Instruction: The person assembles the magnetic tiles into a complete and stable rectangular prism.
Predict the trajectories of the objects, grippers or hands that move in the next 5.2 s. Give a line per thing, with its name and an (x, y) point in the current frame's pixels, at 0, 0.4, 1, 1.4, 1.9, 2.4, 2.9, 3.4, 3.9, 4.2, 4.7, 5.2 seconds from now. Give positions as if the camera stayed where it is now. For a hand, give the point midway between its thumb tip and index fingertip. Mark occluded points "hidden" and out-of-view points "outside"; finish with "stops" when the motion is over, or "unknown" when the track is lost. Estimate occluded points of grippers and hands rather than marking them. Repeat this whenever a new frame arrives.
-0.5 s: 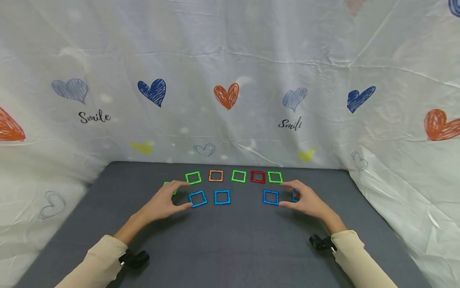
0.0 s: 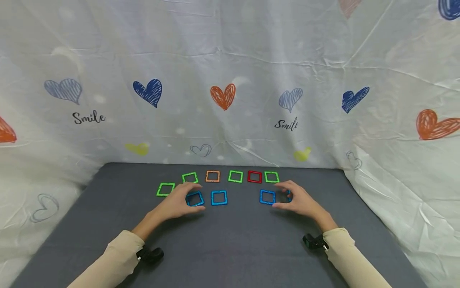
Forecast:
blue square magnetic tile: (219, 198) (219, 198) (219, 198) (219, 198) (220, 198) (219, 197) (219, 196) (221, 195) (222, 196) (223, 197) (227, 197) (230, 199)
blue square magnetic tile: (267, 197) (267, 197) (267, 197) (267, 197) (267, 198) (267, 198) (268, 198) (264, 196) (259, 196) (255, 196) (250, 198) (246, 200)
left hand: (201, 199) (210, 197) (217, 197) (218, 198) (219, 198) (218, 197) (218, 196) (221, 195) (221, 196) (222, 197) (226, 197) (229, 198)
right hand: (273, 196) (270, 197) (265, 198) (264, 198) (264, 198) (264, 198) (265, 199) (261, 198) (256, 196) (253, 197) (247, 197) (244, 199)

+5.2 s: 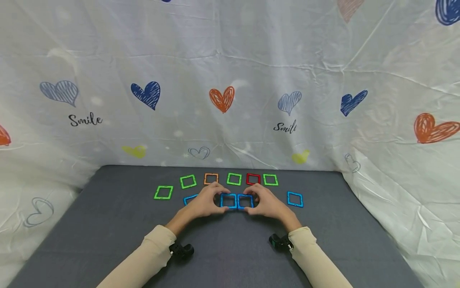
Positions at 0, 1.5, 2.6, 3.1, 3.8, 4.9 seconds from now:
left hand: (228, 201) (227, 203) (196, 201) (190, 203) stops

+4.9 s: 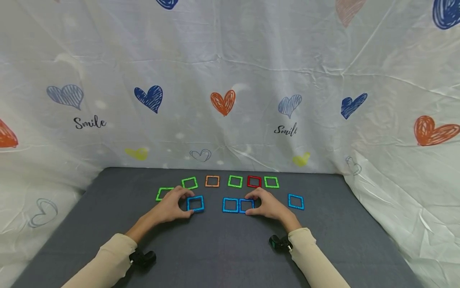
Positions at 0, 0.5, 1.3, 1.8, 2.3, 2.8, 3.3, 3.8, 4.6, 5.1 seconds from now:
blue square magnetic tile: (195, 204) (197, 203) (201, 202) (209, 201) (214, 202) (218, 201) stops
left hand: (192, 205) (193, 201) (200, 199) (210, 199) (214, 200) (218, 200) stops
right hand: (244, 207) (244, 207) (243, 207) (244, 206) (243, 206) (243, 206) (243, 206) (243, 206) (234, 204) (234, 205)

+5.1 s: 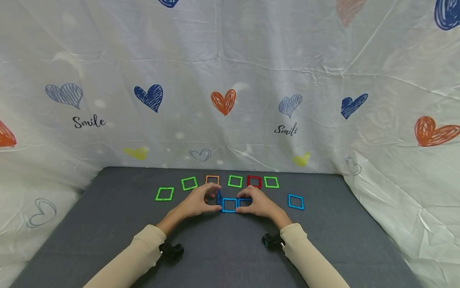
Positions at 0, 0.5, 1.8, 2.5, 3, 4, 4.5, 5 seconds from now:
blue square magnetic tile: (296, 202) (296, 202) (296, 202) (296, 201) (293, 197) (261, 202) (249, 204) (243, 207)
right hand: (234, 205) (259, 195) (299, 205) (299, 208) (295, 200) (265, 199) (256, 202) (248, 206)

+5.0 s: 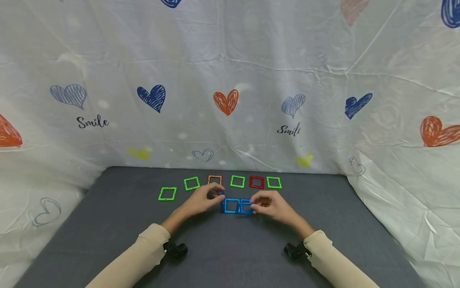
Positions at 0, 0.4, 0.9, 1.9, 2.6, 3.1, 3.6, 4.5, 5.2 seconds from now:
blue square magnetic tile: (245, 207) (238, 209) (234, 209) stops
right hand: (250, 206) (243, 208) (238, 209) (235, 208) (252, 203) (278, 196) (281, 193) (275, 187) (277, 189)

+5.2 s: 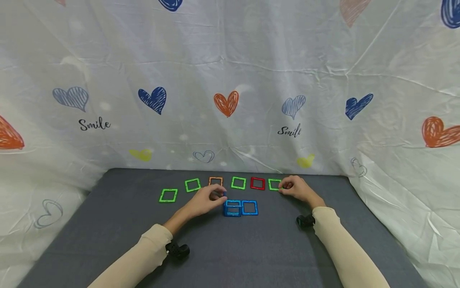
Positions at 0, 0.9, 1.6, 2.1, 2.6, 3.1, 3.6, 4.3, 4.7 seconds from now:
green square magnetic tile: (275, 185) (277, 184) (277, 193) (276, 194) (274, 198) (272, 203) (264, 208) (253, 212) (251, 211)
right hand: (278, 190) (280, 189) (281, 190) (280, 191) (278, 197) (277, 201) (271, 207) (259, 210) (257, 210)

